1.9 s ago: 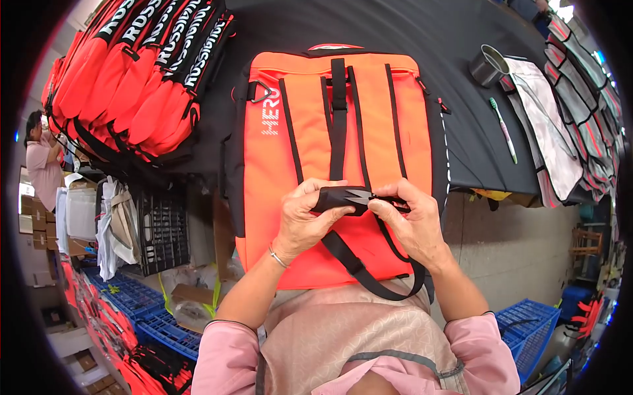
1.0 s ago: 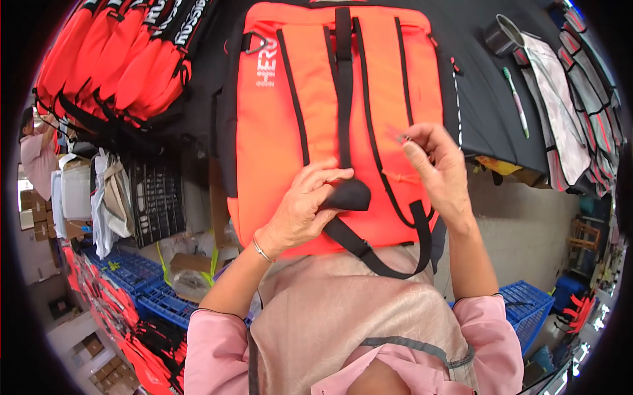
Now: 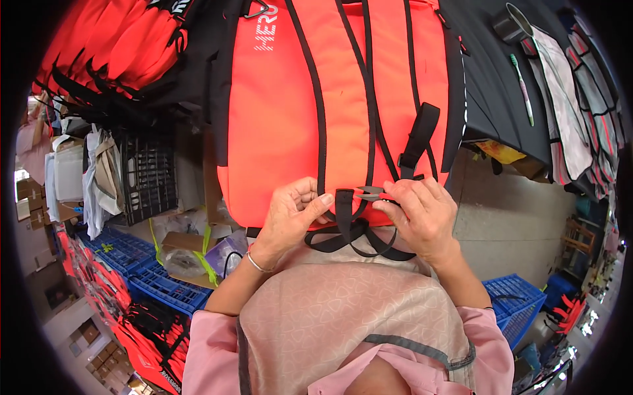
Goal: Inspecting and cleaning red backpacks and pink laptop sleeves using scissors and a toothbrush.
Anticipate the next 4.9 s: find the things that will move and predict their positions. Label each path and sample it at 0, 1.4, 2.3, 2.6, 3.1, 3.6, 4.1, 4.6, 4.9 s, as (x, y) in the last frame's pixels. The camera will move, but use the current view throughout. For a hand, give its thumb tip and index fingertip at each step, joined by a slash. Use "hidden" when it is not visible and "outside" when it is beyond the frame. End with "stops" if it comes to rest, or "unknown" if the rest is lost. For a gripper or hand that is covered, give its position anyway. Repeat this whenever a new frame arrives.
black thread snips with orange cord: (381, 194) (371, 178) (365, 186) (384, 155) (376, 200) (356, 188) (395, 203) (385, 128) (403, 149)
left hand: (332, 195)/(335, 196) (333, 195)/(337, 195) (333, 197)/(339, 197) (328, 194)/(336, 192) (330, 189)/(337, 188) (335, 180)/(340, 183) (360, 214)/(362, 184) (359, 201)/(350, 193) (339, 182)/(346, 182)
right hand: (380, 203)/(393, 187) (374, 188)/(382, 176) (371, 192)/(375, 175) (375, 169)/(382, 151) (368, 201)/(368, 195) (362, 193)/(357, 178) (369, 218)/(374, 208) (355, 137)/(371, 117) (394, 164)/(401, 136)

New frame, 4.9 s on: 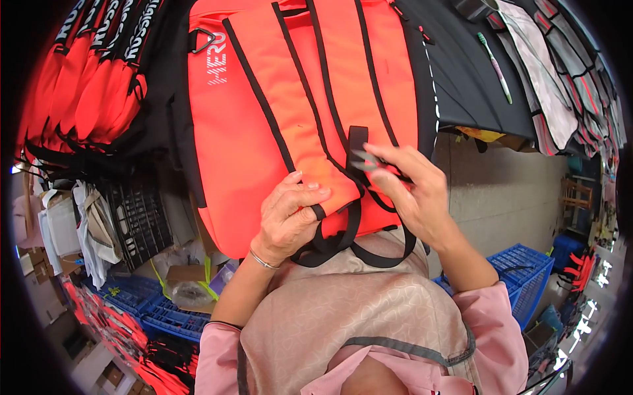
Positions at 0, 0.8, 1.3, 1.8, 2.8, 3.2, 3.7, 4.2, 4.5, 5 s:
black thread snips with orange cord: (376, 163) (373, 199) (371, 200) (387, 169) (378, 196) (372, 191) (372, 183) (380, 162) (351, 203) (386, 159)
left hand: (319, 203)/(324, 203) (319, 204)/(327, 204) (322, 201)/(323, 207) (333, 201)/(330, 192) (331, 199)/(331, 201) (341, 202)/(340, 193) (340, 199)/(333, 183) (336, 189)/(332, 175) (334, 180)/(333, 169) (335, 177)/(333, 164)
right hand: (368, 180)/(372, 150) (378, 211)/(386, 193) (377, 211)/(382, 195) (381, 186)/(390, 166) (382, 206)/(391, 193) (366, 204)/(373, 192) (376, 193)/(386, 175) (371, 180)/(380, 166) (359, 199)/(353, 176) (366, 173)/(367, 180)

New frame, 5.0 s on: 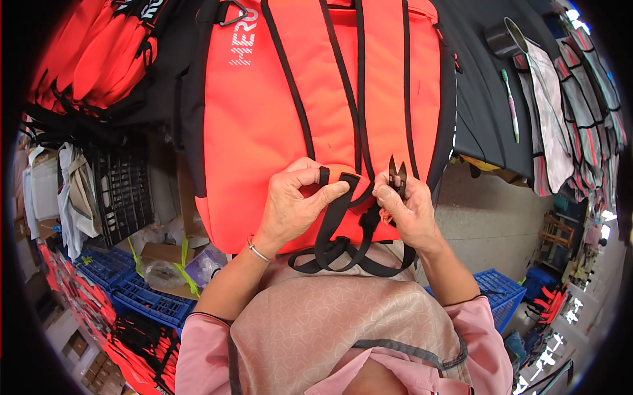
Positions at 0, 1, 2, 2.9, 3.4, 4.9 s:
black thread snips with orange cord: (398, 178) (379, 201) (371, 187) (371, 190) (366, 189) (379, 189)
right hand: (376, 189)/(375, 195) (361, 197)/(363, 194) (377, 198)/(384, 181) (374, 200)/(385, 186) (372, 197)/(379, 186) (378, 207)/(379, 169)

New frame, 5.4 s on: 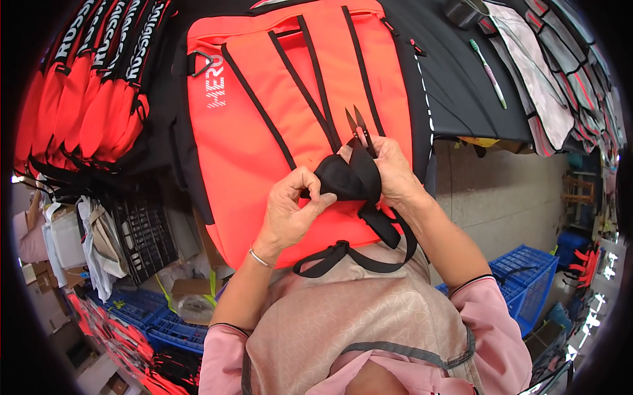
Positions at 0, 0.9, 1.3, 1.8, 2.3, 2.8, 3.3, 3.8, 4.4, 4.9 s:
black thread snips with orange cord: (360, 131) (340, 119) (343, 111) (375, 98) (453, 56) stops
green, white and pink toothbrush: (489, 74) (489, 74) (489, 74) (489, 74) (489, 74) (508, 53) (477, 10) (485, 17) (434, 1) (324, 25)
left hand: (332, 199)/(314, 198) (316, 214)/(312, 177) (276, 210)/(291, 208) (331, 132)/(334, 91) (320, 146)/(316, 126) (330, 72)/(301, 26) (337, 105)/(315, 63) (341, 105)/(315, 62) (342, 81)/(317, 38) (353, 109)/(333, 65)
right hand: (344, 149)/(342, 154) (327, 125)/(335, 119) (332, 117)/(342, 116) (363, 95)/(362, 105) (459, 61)/(465, 51) (507, 75)/(513, 72) (487, 13)/(485, 15) (496, 28)/(495, 32) (454, 17)/(455, 18) (349, 23)/(356, 23)

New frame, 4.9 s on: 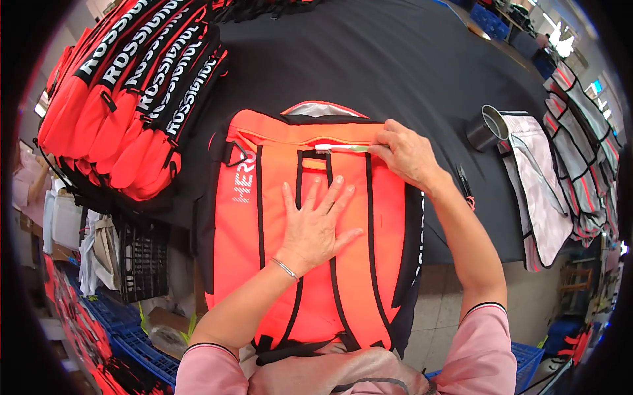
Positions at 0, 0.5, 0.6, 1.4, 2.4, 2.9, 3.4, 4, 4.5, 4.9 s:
neon red backpack with black trim: (312, 227) (312, 227) (312, 227) (312, 227) (312, 227) (312, 227) (307, 234) (304, 236) (302, 243) (301, 245)
green, white and pink toothbrush: (351, 148) (363, 148) (376, 147) (288, 144) (316, 140) (423, 138) (299, 129) (203, 150) (226, 176) (247, 187)
right hand: (375, 146)/(382, 145) (389, 149)/(395, 144) (403, 149)/(409, 146) (317, 147)/(324, 143) (349, 136)/(358, 129) (457, 138)/(464, 141) (319, 160)/(328, 160) (220, 162)/(240, 179) (244, 196)/(261, 212) (261, 204)/(277, 227)

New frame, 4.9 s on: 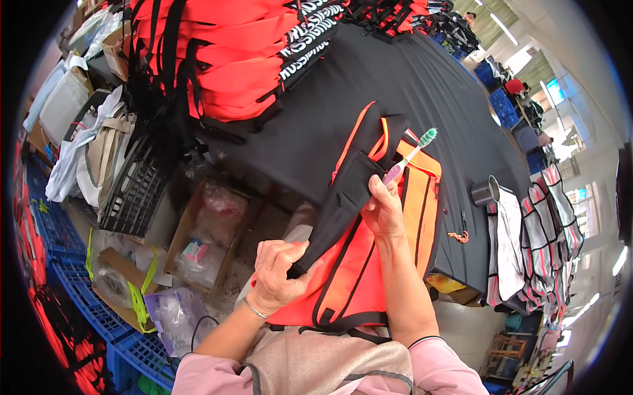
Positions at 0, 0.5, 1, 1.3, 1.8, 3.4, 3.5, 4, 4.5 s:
neon red backpack with black trim: (358, 225) (361, 227) (367, 235) (372, 237) (364, 235) (361, 248) (361, 244) (356, 229) (344, 224)
green, white and pink toothbrush: (405, 160) (439, 147) (399, 113) (417, 132) (400, 116) (433, 132) (432, 135) (424, 132) (439, 210)
left hand: (317, 259)/(303, 243) (375, 206)/(355, 155) (365, 214)/(362, 198) (364, 217)/(366, 203) (352, 210)/(351, 197) (305, 273)/(287, 244) (300, 271)/(285, 247) (286, 266)/(268, 241) (297, 174)/(276, 143)
right hand: (373, 177)/(377, 199) (398, 161)/(397, 172) (379, 143)/(392, 128) (384, 154)/(396, 142) (378, 142)/(387, 128) (405, 138)/(414, 129) (405, 140)/(415, 131) (410, 144)/(407, 132) (430, 218)/(428, 226)

